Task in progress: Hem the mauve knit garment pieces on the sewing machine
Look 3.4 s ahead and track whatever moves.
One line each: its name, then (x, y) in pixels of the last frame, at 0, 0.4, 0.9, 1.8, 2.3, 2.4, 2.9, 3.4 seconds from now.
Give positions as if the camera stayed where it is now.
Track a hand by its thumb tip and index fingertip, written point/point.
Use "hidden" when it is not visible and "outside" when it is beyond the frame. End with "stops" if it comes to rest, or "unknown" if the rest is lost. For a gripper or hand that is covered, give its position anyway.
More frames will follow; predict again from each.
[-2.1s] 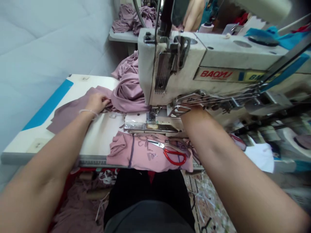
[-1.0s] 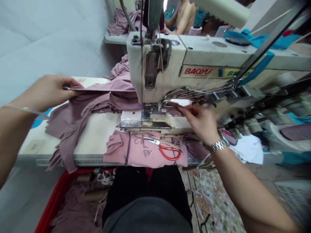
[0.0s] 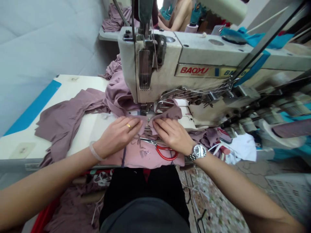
left hand: (135, 130)/(143, 124) (135, 130)/(143, 121) (137, 133)/(144, 121) (137, 129)/(143, 117) (137, 131)/(142, 126) (139, 131)/(142, 124) (143, 130)/(142, 117) (142, 131)/(142, 120)
right hand: (161, 130)/(154, 124) (151, 133)/(150, 129) (151, 130)/(147, 120) (144, 130)/(144, 119) (146, 128)/(142, 124) (146, 128)/(142, 123) (149, 123)/(143, 117) (149, 127)/(142, 120)

